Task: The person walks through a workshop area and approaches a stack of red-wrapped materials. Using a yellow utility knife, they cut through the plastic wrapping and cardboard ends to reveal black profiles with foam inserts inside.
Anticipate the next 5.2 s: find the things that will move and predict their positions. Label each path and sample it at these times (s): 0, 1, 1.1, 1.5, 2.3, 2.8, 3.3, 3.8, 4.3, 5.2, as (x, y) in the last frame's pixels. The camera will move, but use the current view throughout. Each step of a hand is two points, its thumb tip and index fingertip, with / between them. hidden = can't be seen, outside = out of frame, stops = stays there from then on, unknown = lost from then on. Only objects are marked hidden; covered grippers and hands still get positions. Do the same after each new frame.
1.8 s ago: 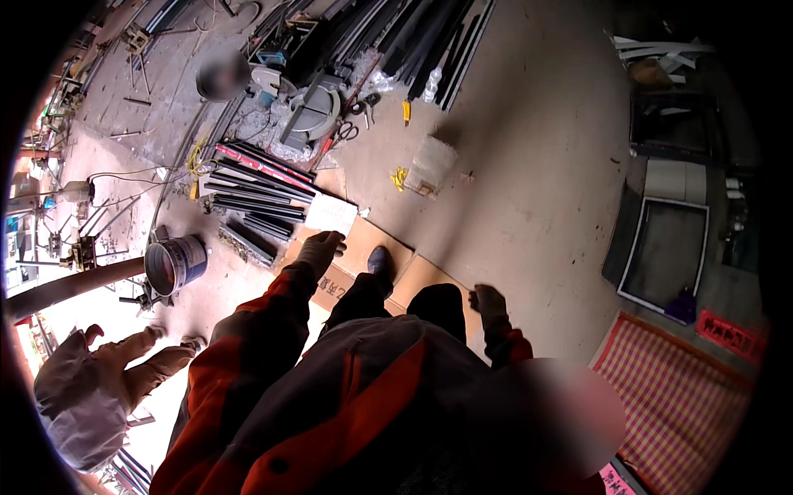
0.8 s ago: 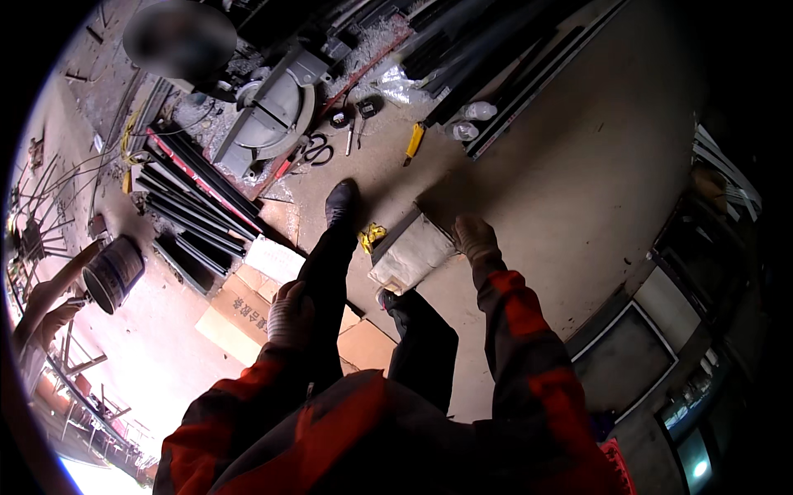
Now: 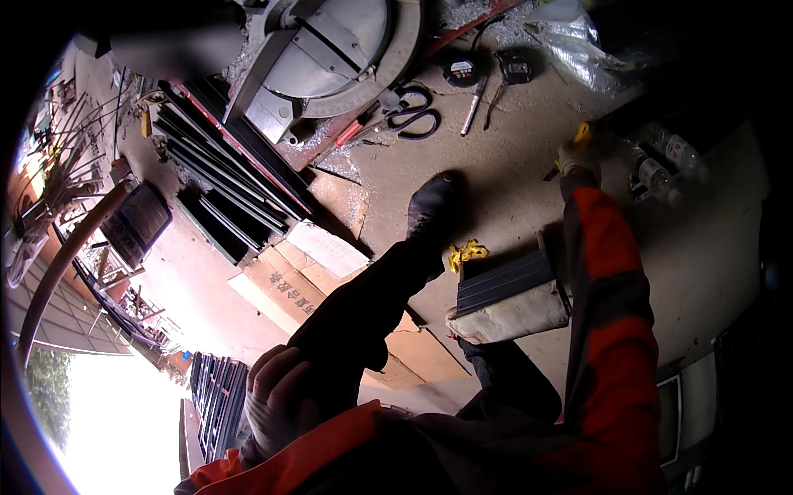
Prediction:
yellow utility knife: (575, 144) outside outside outside (191, 420) (141, 345) (144, 321) (151, 310) (158, 332) (172, 346)
left hand: (313, 395)/(305, 367) outside outside outside (243, 421)/(249, 417) (228, 412)/(231, 407) (225, 388)/(227, 384) (206, 374)/(207, 371) (216, 361)/(218, 358) (213, 364)/(214, 361)
right hand: (563, 138)/(577, 148) outside outside outside (200, 420)/(196, 406) (143, 354)/(142, 338) (147, 332)/(147, 319) (154, 317)/(152, 309) (159, 338)/(159, 330) (173, 350)/(173, 346)

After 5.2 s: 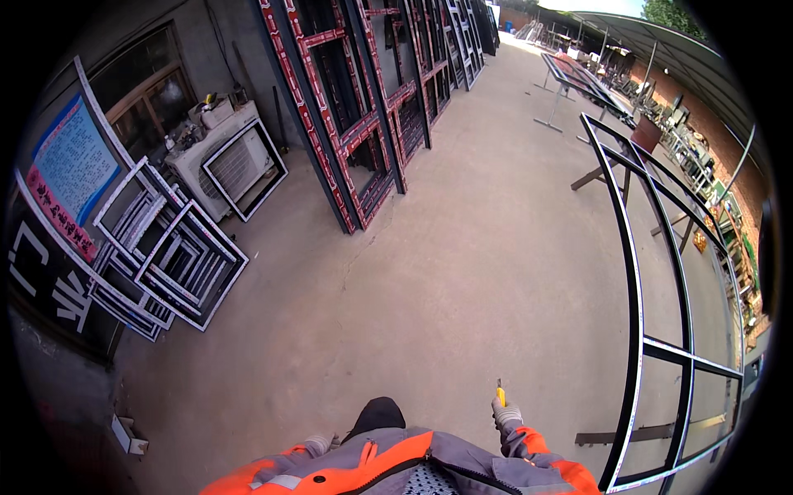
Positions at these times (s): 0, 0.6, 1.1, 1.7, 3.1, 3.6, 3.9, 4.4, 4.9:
yellow utility knife: (501, 396) (520, 331) (521, 213) (522, 173) (519, 111) (516, 83) (516, 80) (520, 86) (522, 65)
left hand: (335, 431)/(338, 437) (391, 245)/(391, 254) (409, 220)/(409, 228) (441, 134)/(441, 140) (464, 81)/(465, 84) (468, 81)/(469, 84) (475, 79)/(475, 81) (485, 66)/(485, 68) (486, 71)/(486, 73)
right hand: (492, 400)/(493, 410) (514, 331)/(512, 344) (516, 212)/(517, 222) (517, 171)/(519, 179) (515, 110)/(514, 113) (514, 82)/(516, 85) (514, 79)/(516, 83) (518, 84)/(519, 87) (520, 64)/(522, 68)

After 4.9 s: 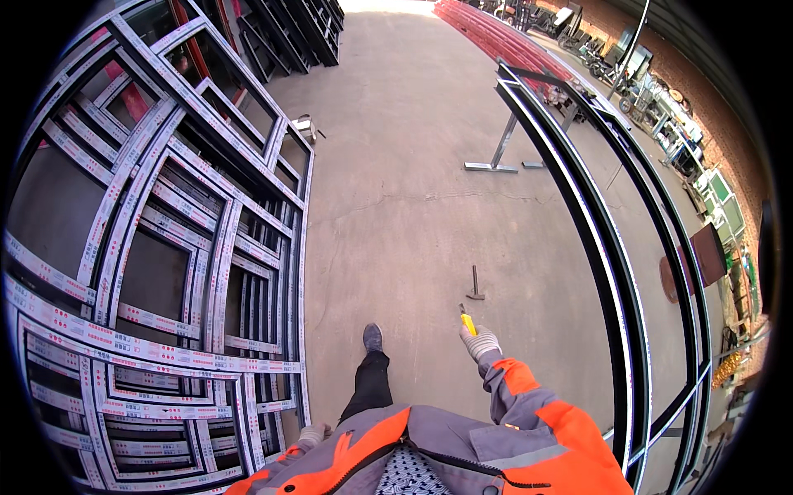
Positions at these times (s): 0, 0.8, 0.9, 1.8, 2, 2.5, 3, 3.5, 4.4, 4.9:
yellow utility knife: (467, 322) (478, 244) (477, 187) (452, 88) (451, 81) (476, 72) (496, 78) (531, 76) (553, 81) (577, 89)
left hand: (324, 423)/(329, 428) (349, 199)/(351, 205) (355, 191)/(357, 200) (387, 75)/(388, 80) (397, 76)/(397, 81) (413, 66)/(411, 70) (449, 48)/(449, 51) (477, 58)/(476, 60) (536, 69)/(534, 71) (560, 74)/(557, 80)
right hand: (461, 331)/(470, 336) (473, 239)/(480, 256) (469, 184)/(477, 201) (448, 83)/(451, 95) (449, 76)/(452, 87) (473, 69)/(475, 77) (493, 74)/(494, 81) (528, 73)/(529, 79) (551, 78)/(551, 82) (575, 87)/(576, 90)

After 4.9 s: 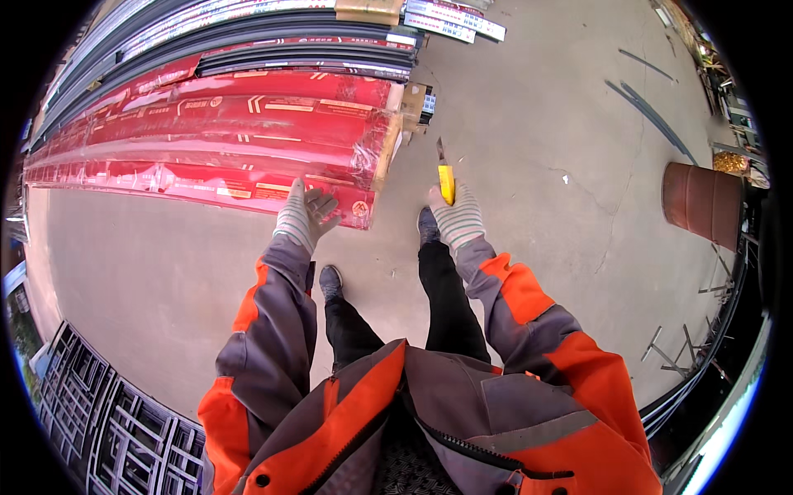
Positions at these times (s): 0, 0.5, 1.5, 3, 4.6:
yellow utility knife: (446, 179) (367, 113) (362, 122) (358, 150) (366, 113)
long red-wrapped bundle of profiles: (204, 134) (244, 111) (228, 124) (241, 130) (335, 129)
left hand: (302, 175)/(324, 189) (312, 159)/(333, 196) (330, 158)/(342, 191) (273, 190)/(284, 199) (273, 148)/(284, 175)
right hand: (435, 191)/(446, 190) (367, 126)/(378, 124) (368, 132)/(376, 121) (368, 149)/(366, 143) (356, 123)/(359, 126)

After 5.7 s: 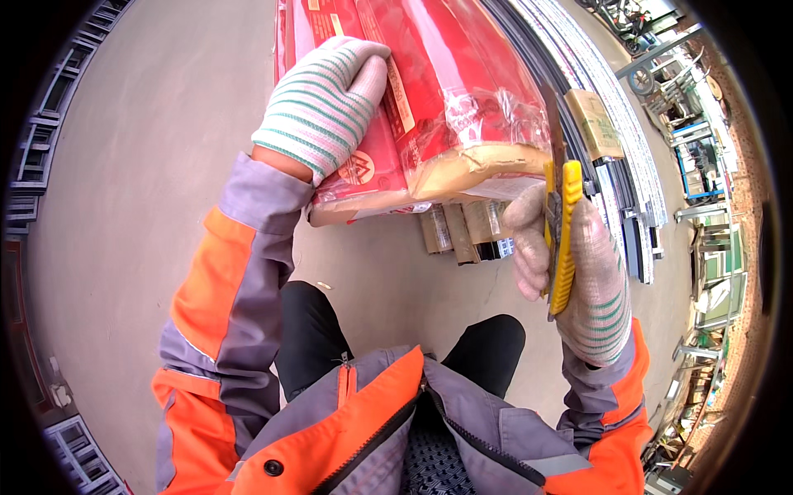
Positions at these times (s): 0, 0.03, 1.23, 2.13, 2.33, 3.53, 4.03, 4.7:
yellow utility knife: (563, 217) (546, 233) (375, 201) (369, 161) (370, 172) (407, 242) (520, 359) (537, 81)
left hand: (379, 64)/(382, 53) (376, 63)/(379, 53) (354, 76)/(362, 58) (349, 78)/(357, 58) (342, 79)/(358, 58) (345, 75)/(359, 54) (366, 75)/(368, 56) (423, 148)/(407, 62)
right hand: (592, 196)/(514, 213) (574, 210)/(502, 225) (401, 141)/(367, 145) (387, 103)/(358, 104) (388, 113)/(361, 116) (432, 183)/(393, 178) (557, 331)/(530, 307) (516, 82)/(539, 74)

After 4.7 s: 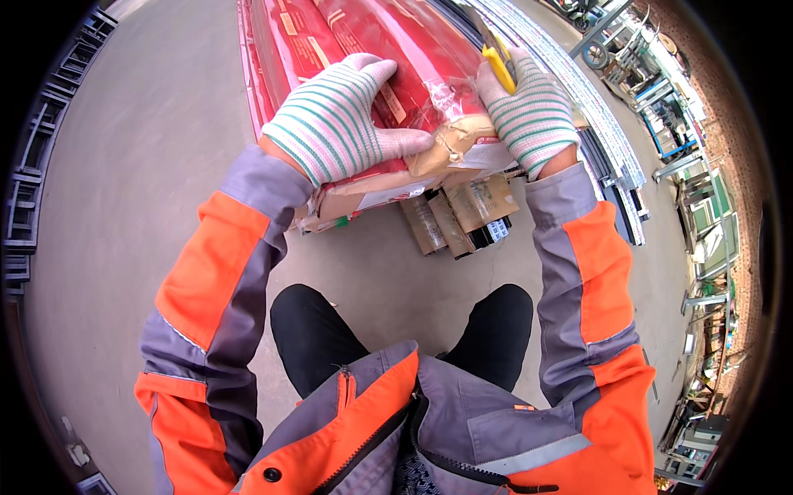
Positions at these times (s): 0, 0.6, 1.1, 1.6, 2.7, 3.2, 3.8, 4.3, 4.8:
yellow utility knife: (497, 64) (502, 65) (506, 72) (503, 73) (515, 71) (461, 91) (456, 96) (439, 60) (433, 56)
long red-wrapped bundle of profiles: (415, 56) (419, 60) (422, 54) (400, 48) (389, 51) (371, 52) (354, 55) (354, 48) (363, 47)
left hand: (411, 137)/(386, 66) (411, 128)/(395, 75) (416, 125)/(392, 86) (410, 123)/(387, 84) (395, 137)/(383, 135) (385, 139)/(372, 142) (387, 138)/(370, 143) (388, 141)/(382, 137) (389, 136)/(373, 145)
right hand: (480, 68)/(498, 59) (482, 70)/(502, 61) (486, 76)/(508, 66) (479, 75)/(495, 75) (485, 75)/(499, 75) (452, 123)/(471, 67) (447, 114)/(448, 77) (421, 99)/(452, 41) (442, 100)/(459, 51)

